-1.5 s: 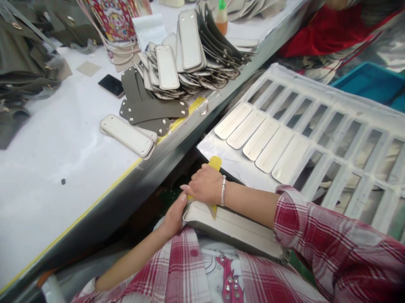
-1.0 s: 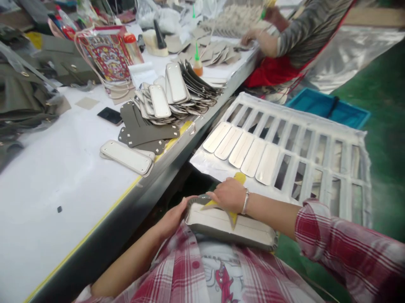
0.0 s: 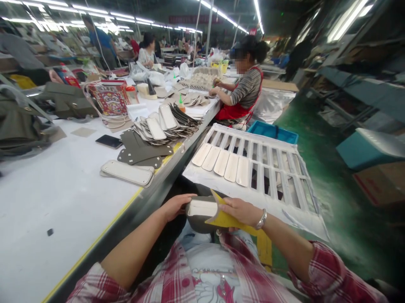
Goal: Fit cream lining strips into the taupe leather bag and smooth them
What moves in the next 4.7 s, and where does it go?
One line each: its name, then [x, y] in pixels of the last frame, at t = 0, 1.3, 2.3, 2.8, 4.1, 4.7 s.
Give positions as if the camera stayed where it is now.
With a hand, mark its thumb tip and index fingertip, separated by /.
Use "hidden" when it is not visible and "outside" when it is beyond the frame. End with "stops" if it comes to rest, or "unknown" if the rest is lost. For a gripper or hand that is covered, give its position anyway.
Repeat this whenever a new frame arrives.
taupe leather bag: [212, 214] [224, 216] [223, 218] [219, 213] [225, 203] [232, 210]
yellow forked plastic tool: [229, 218] [229, 233] [211, 243] [190, 238] hidden [191, 238]
left hand: [191, 200]/[197, 196] [192, 203]/[196, 196] [185, 197]/[195, 197] [177, 195]/[193, 194] [191, 192]/[197, 193] [214, 199]/[210, 197]
right hand: [218, 205]/[223, 212] [229, 229]/[224, 223] [207, 239]/[206, 241] [190, 232]/[184, 237] unknown

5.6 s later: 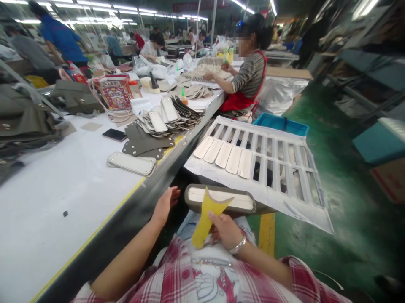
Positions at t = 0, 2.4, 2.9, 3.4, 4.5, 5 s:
taupe leather bag: [220, 201] [210, 193] [210, 193] [210, 193] [220, 195] [217, 194]
yellow forked plastic tool: [208, 216] [101, 200] stops
taupe leather base panel with cream backing: [131, 163] [132, 161] [67, 160] [205, 214] [223, 202] [221, 198]
left hand: [169, 187]/[176, 187] [149, 166]/[150, 164] [53, 160]/[55, 161] [180, 199]/[180, 196] [197, 189]/[188, 197] [192, 186]/[185, 195]

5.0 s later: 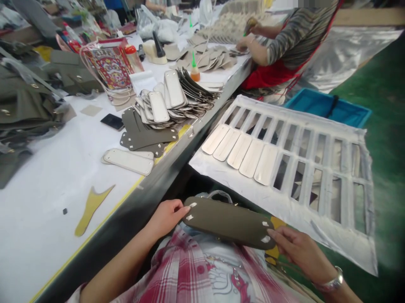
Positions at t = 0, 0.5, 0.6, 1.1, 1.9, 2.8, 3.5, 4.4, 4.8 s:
taupe leather bag: [225, 206] [224, 206] hidden hidden hidden [218, 232] [234, 226] [239, 229] [239, 230]
taupe leather base panel with cream backing: [228, 222] [232, 223] [231, 224] [234, 231] [235, 226] [227, 223] [219, 218] [218, 215] [218, 211]
left hand: [189, 207]/[181, 216] [230, 225]/[225, 201] [247, 240]/[249, 209] [273, 253]/[276, 224] [273, 250]/[276, 221] [184, 213]/[180, 215] [186, 209]/[179, 215] [187, 205]/[189, 197] [189, 201]/[190, 197]
right hand: [269, 230]/[280, 247] [273, 233]/[279, 245] [274, 234]/[282, 247] [276, 236]/[284, 249] [274, 233]/[284, 245] [235, 225]/[240, 201] [191, 227]/[195, 197] [189, 223]/[194, 195] [189, 219]/[194, 193]

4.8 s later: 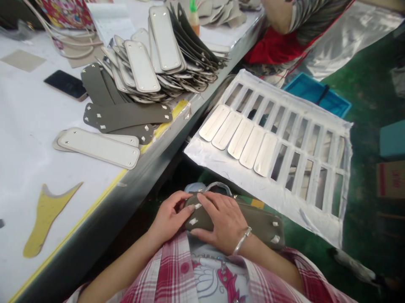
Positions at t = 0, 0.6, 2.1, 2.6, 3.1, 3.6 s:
taupe leather bag: [244, 229] [229, 233] [244, 240] [248, 240] [252, 236] [255, 240]
taupe leather base panel with cream backing: [233, 221] [231, 228] [244, 234] [250, 235] [254, 233] [256, 233]
left hand: [193, 206]/[194, 201] [192, 209]/[192, 202] [266, 255]/[266, 220] [290, 252]/[290, 224] [292, 252]/[289, 225] [298, 278]/[290, 217]
right hand: [194, 231]/[199, 195] [208, 243]/[210, 200] [304, 253]/[286, 225] [294, 241]/[283, 222] [294, 240]/[284, 223] [297, 238]/[289, 220]

